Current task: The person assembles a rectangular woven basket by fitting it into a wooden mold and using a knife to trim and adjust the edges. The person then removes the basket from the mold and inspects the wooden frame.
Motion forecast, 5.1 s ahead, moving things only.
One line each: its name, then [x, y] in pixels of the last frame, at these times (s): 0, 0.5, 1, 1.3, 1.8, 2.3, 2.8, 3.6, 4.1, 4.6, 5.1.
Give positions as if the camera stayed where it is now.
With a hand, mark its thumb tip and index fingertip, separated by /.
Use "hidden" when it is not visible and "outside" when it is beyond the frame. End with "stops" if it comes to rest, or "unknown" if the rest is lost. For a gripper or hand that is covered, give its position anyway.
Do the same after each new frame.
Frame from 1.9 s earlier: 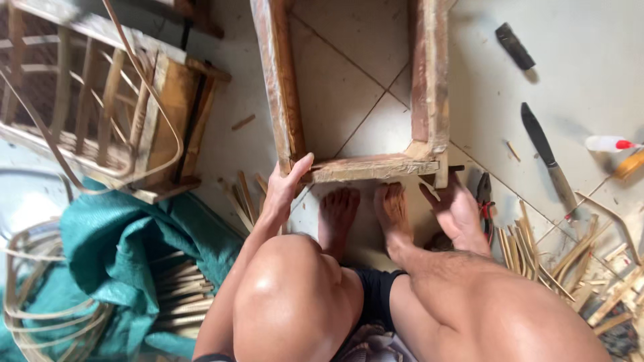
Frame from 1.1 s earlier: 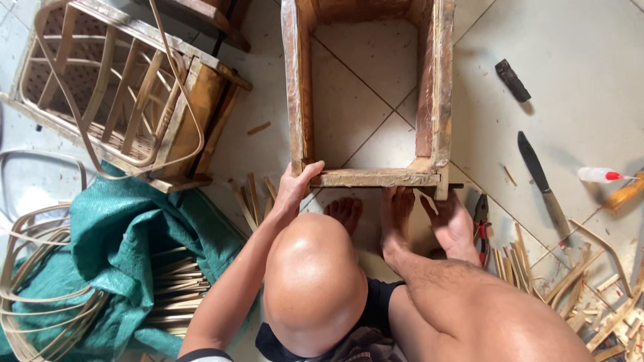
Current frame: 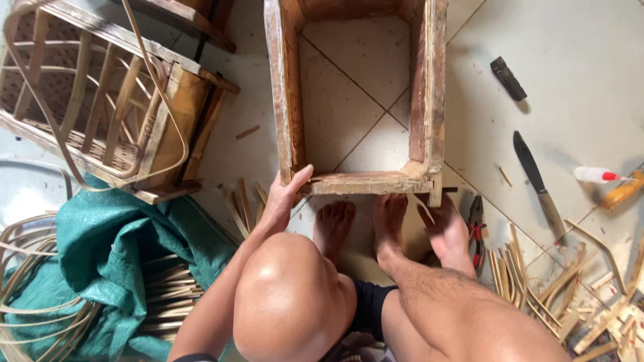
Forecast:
empty rectangular wooden mold: [359, 93] [362, 92] [368, 85] [371, 89] [367, 104] [368, 105] [373, 112] [362, 99] [362, 120] [378, 114] [372, 115]
left hand: [307, 168]/[301, 162] [304, 165]/[301, 163] [302, 169]/[295, 160] [221, 55]/[232, 55] [306, 14]/outside [311, 10]/outside [293, 15]/outside [324, 2]/outside [330, 3]/outside outside outside/[279, 6]
right hand: [445, 203]/[440, 190] [444, 202]/[438, 195] [463, 206]/[457, 197] [521, 75]/[505, 68] [439, 3]/[423, 14] [411, 22]/[425, 13] [338, 8]/outside outside [412, 31]/[427, 24] outside [450, 14]/[431, 28]

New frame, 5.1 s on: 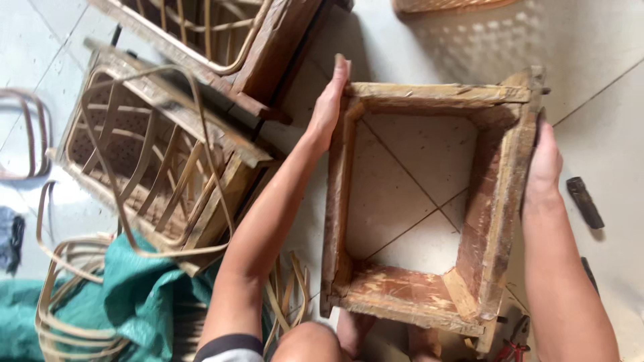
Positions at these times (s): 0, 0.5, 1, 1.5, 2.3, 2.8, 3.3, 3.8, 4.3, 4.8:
empty rectangular wooden mold: [425, 203] [394, 206] [402, 203] [407, 208] [420, 200] [418, 205] [413, 201] [393, 205] [383, 204] [389, 199]
left hand: [335, 73]/[343, 78] [342, 68]/[345, 76] [351, 72]/[348, 78] [354, 75]/[349, 73] [327, 64]/[327, 58] [326, 65]/[338, 68] [314, 63]/[347, 79] [332, 73]/[334, 68] [338, 69]/[333, 78] [332, 76]/[331, 79]
right hand: [545, 118]/[515, 128] [517, 110]/[506, 106] [514, 109]/[499, 99] [526, 105]/[505, 106] [521, 105]/[497, 99] [518, 108]/[495, 104] [520, 102]/[503, 106] [520, 91]/[496, 92] [511, 88]/[499, 95] [551, 148]/[559, 140]

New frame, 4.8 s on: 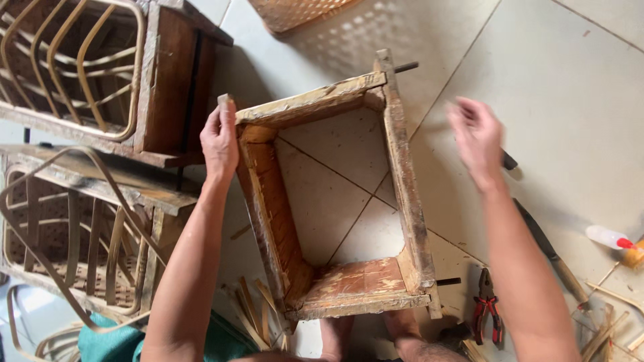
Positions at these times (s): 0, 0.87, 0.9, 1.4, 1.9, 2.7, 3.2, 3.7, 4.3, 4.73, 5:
long-handled hammer: [461, 342] [461, 342] [461, 342] outside outside [385, 188] [450, 234] [447, 218] [454, 213] stops
short dark metal socket wrench: [505, 159] [505, 159] [505, 159] [505, 159] [505, 159] [505, 159] [505, 159] [505, 159] [495, 136] [438, 48] [402, 63]
left hand: [231, 108]/[237, 109] [279, 163]/[232, 139] [280, 164]/[233, 140] [279, 189]/[236, 163] [280, 200]/[230, 174] [270, 214]/[236, 186] [244, 192]/[250, 178] [215, 97]/[234, 100] [230, 81]/[243, 98] [231, 83]/[243, 99] [231, 88]/[244, 100]
right hand: [451, 111]/[459, 100] [488, 303]/[510, 290] [481, 309]/[506, 293] [467, 357]/[477, 337] [497, 349]/[504, 336] [398, 114]/[400, 106] [467, 180]/[470, 173] [450, 193]/[457, 181] [483, 142]/[495, 132] [431, 58]/[427, 52] [403, 78]/[397, 66]

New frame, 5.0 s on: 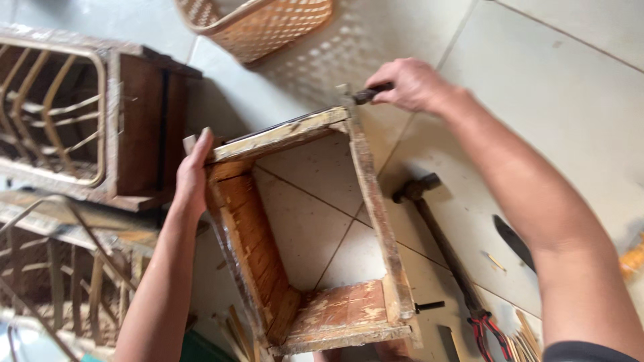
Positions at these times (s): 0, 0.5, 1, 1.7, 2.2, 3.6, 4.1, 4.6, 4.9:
empty rectangular wooden mold: [310, 236] [337, 228] [352, 226] [323, 240] [316, 233] [314, 230] [322, 229] [321, 239] [301, 197]
short dark metal socket wrench: [372, 94] [395, 90] hidden hidden [384, 91] hidden hidden [413, 97] [467, 237]
left hand: [203, 134]/[220, 140] [190, 132]/[213, 125] [191, 119]/[238, 118] [184, 109]/[204, 112] [190, 101]/[213, 138] [189, 108]/[214, 115] [198, 113]/[206, 104] [198, 121]/[226, 139] [205, 213]/[225, 203]
right hand: [375, 106]/[369, 95] [398, 96]/[405, 89] [410, 101]/[425, 96] [409, 106]/[424, 101] [376, 104]/[390, 96] [370, 93]/[392, 102] [370, 89]/[392, 105] [412, 101]/[420, 96] [474, 252]/[464, 229]

